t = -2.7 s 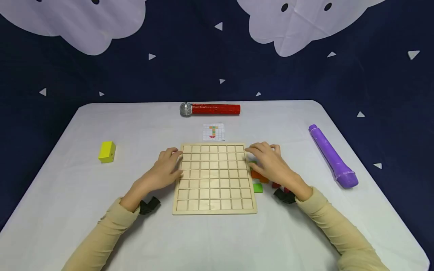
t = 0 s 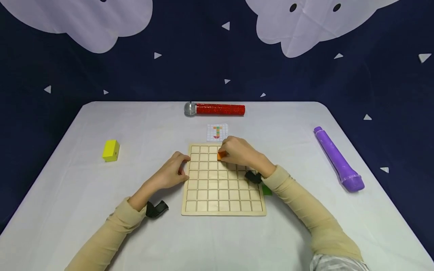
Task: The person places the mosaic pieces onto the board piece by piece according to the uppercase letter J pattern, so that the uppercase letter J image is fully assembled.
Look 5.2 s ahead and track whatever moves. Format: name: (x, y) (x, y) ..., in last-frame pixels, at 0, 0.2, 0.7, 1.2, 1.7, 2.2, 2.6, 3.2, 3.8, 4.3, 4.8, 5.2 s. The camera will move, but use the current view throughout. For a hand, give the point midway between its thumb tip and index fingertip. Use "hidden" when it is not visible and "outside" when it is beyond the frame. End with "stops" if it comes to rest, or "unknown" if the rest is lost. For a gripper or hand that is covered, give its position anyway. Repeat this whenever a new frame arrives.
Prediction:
green square tile: (260, 166) (260, 166) (260, 166) (260, 166) (260, 166) (260, 166) (262, 166) (263, 162) (246, 156) (230, 157) (223, 157) (222, 158)
right hand: (221, 158) (218, 159) (212, 158) (215, 155) (238, 156) (258, 162) (263, 166) (265, 163) (247, 158) (230, 158) (224, 158) (223, 159)

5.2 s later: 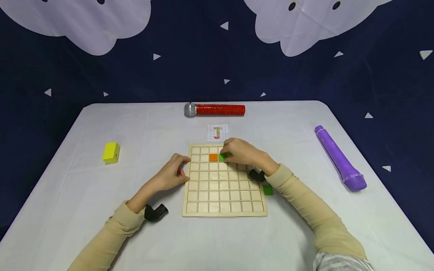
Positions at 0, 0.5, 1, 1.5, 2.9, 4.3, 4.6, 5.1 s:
orange square tile: (264, 175) (264, 175) (264, 175) (264, 176) (256, 161) (232, 158) stops
right hand: (223, 159) (235, 157) (255, 165) (265, 172) (256, 163) (234, 159) (248, 164) (268, 172)

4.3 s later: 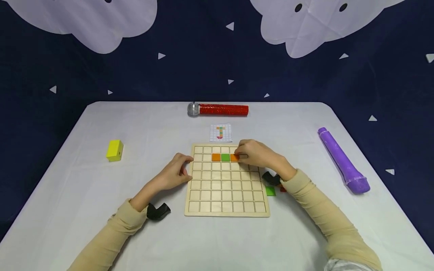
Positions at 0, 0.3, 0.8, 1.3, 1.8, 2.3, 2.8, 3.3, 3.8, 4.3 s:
orange square tile: (277, 182) (277, 182) (277, 182) (277, 182) (277, 181) (275, 178) (259, 170) (239, 168) (228, 165) (227, 166)
right hand: (237, 159) (251, 164) (271, 173) (278, 183) (278, 184) (276, 179) (260, 171) (240, 168) (229, 168) (227, 168)

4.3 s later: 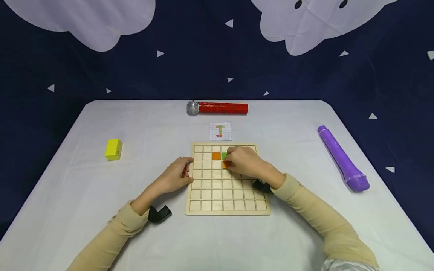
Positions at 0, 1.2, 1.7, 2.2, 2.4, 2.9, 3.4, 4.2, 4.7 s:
green square tile: (270, 189) (270, 189) (270, 189) (271, 188) (273, 187) (266, 176) (246, 172) (229, 174) (227, 173)
right hand: (227, 167) (254, 175) (269, 186) (273, 189) (274, 188) (266, 178) (247, 174) (230, 176) (227, 175)

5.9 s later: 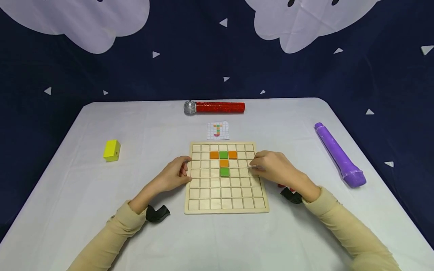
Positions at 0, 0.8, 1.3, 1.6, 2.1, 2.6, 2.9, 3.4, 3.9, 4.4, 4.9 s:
orange square tile: hidden hidden (285, 176) (284, 176) (279, 171) (262, 172) (256, 174) (241, 178) (232, 182) (227, 182) (225, 182)
right hand: (253, 169) (280, 174) (288, 178) (289, 177) (280, 173) (266, 172) (258, 174) (244, 179) (235, 183) (231, 184) (227, 184)

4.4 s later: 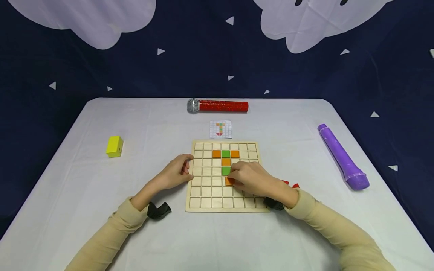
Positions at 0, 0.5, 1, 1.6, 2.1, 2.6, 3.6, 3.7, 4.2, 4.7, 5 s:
red quarter-circle tile: (285, 182) (285, 182) hidden hidden (283, 183) (283, 184) (262, 183) (259, 184) (239, 188) (229, 192) (227, 192)
right hand: (233, 183) (229, 183) (239, 181) (265, 179) (281, 184) (284, 188) (263, 185) (259, 185) (240, 190) (231, 193) (229, 193)

